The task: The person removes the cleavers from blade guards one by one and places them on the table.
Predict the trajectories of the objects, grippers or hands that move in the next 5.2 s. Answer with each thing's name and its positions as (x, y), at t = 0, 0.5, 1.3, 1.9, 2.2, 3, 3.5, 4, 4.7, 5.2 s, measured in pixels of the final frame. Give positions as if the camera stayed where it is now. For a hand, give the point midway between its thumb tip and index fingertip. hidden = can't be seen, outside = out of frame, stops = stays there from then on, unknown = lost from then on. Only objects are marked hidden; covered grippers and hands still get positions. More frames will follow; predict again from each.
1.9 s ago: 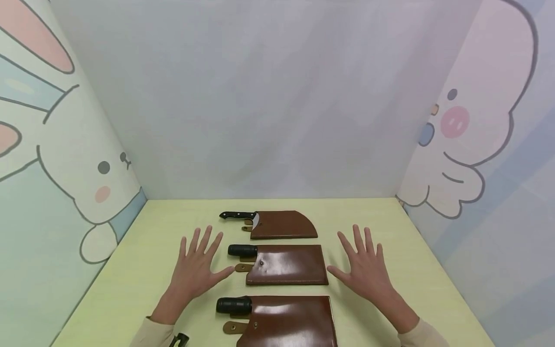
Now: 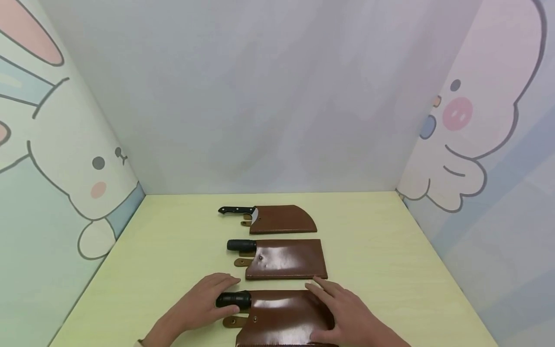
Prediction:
large black cleaver with black handle: (238, 300) (238, 299) (239, 300) (241, 298) (240, 295) (238, 292) (237, 288) (236, 290) (245, 296) (245, 297)
large brown leather blade guard: (286, 317) (286, 317) (285, 317) (287, 316) (288, 313) (286, 310) (287, 307) (289, 309) (295, 306) (297, 306)
left hand: (239, 298) (241, 309) (242, 310) (243, 309) (243, 304) (241, 303) (240, 299) (237, 299) (232, 297) (228, 295)
right hand: (308, 313) (307, 323) (307, 324) (309, 322) (312, 318) (313, 315) (314, 314) (316, 314) (322, 312) (324, 311)

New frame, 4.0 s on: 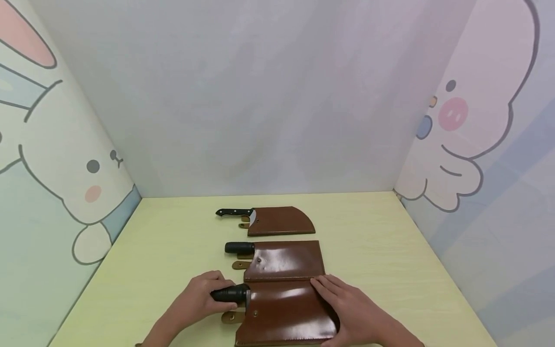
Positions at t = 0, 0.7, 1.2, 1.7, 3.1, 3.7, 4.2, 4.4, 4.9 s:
large black cleaver with black handle: (235, 294) (244, 300) (244, 300) (244, 302) (241, 303) (238, 304) (236, 307) (235, 308) (232, 309)
large brown leather blade guard: (289, 311) (295, 309) (296, 309) (299, 308) (306, 306) (308, 306) stops
left hand: (236, 303) (231, 300) (227, 299) (225, 299) (217, 297) (211, 298) (205, 302) (203, 302) (197, 304)
right hand: (316, 317) (322, 314) (324, 313) (327, 313) (334, 311) (335, 311) stops

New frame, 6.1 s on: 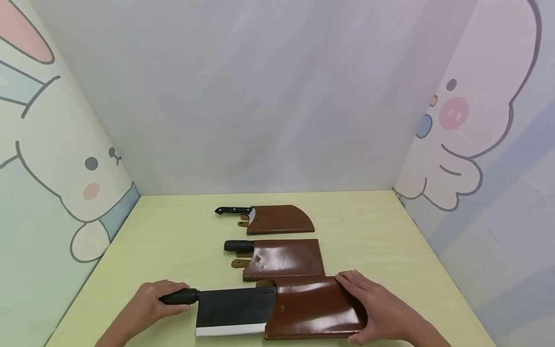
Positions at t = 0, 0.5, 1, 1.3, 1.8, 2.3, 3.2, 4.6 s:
large black cleaver with black handle: (225, 309) (223, 310) (219, 312) (215, 313) (208, 316) stops
large brown leather blade guard: (314, 307) (318, 309) (323, 310) (326, 310) (334, 311) (345, 314) (349, 316) (349, 316)
left hand: (185, 305) (182, 306) (177, 307) (174, 308) (166, 312) (159, 316) (161, 315) (169, 301)
right hand: (343, 312) (346, 312) (349, 314) (352, 315) (363, 318) (373, 321) (374, 322) (369, 307)

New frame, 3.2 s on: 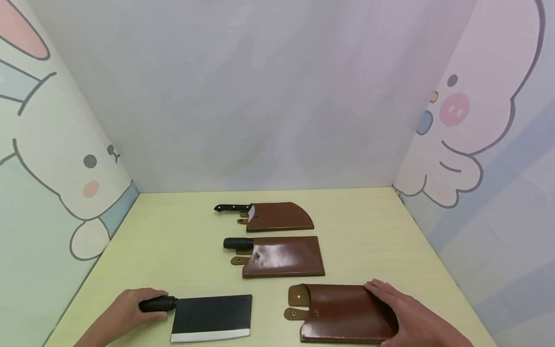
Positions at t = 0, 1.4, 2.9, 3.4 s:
left hand: (162, 313) (169, 299) (234, 241) (239, 245)
right hand: (373, 319) (368, 305) (316, 260) (307, 262)

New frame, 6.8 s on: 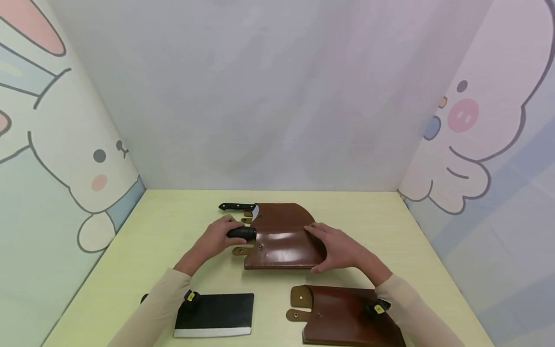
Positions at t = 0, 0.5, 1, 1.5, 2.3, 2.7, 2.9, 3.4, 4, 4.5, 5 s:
medium dark cleaver with black handle: (244, 233) (244, 234) (243, 234) (244, 234) (249, 238) (251, 241) (250, 242) (250, 243) (248, 245) stops
medium brown leather blade guard: (286, 249) (286, 249) (286, 249) (288, 248) (292, 251) (293, 251) (293, 251) (297, 250) (300, 250) (303, 250) (308, 248)
left hand: (244, 239) (244, 241) (244, 242) (243, 240) (240, 240) (238, 240) (236, 240) (233, 241) (228, 240) (224, 240) (219, 239)
right hand: (309, 252) (310, 252) (310, 253) (312, 253) (316, 255) (317, 255) (317, 255) (321, 255) (324, 254) (327, 255) (331, 253)

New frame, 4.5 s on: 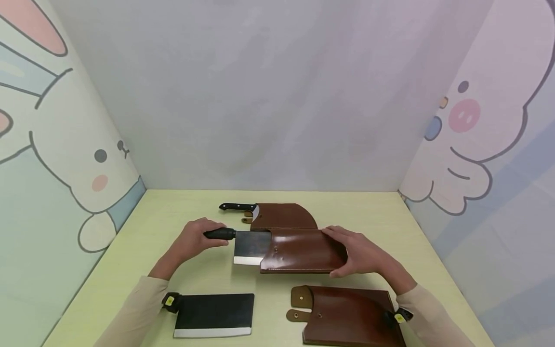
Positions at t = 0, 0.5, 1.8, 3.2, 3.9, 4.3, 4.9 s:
medium dark cleaver with black handle: (247, 246) (245, 245) (242, 246) (237, 246) (228, 248) (222, 252) (218, 256)
medium brown leather blade guard: (304, 251) (308, 249) (312, 249) (319, 249) (325, 249) (329, 252) (333, 255)
left hand: (224, 240) (219, 239) (213, 241) (199, 241) (190, 243) (184, 247) (182, 251)
right hand: (327, 255) (331, 254) (336, 255) (343, 254) (349, 254) (353, 258) (356, 259)

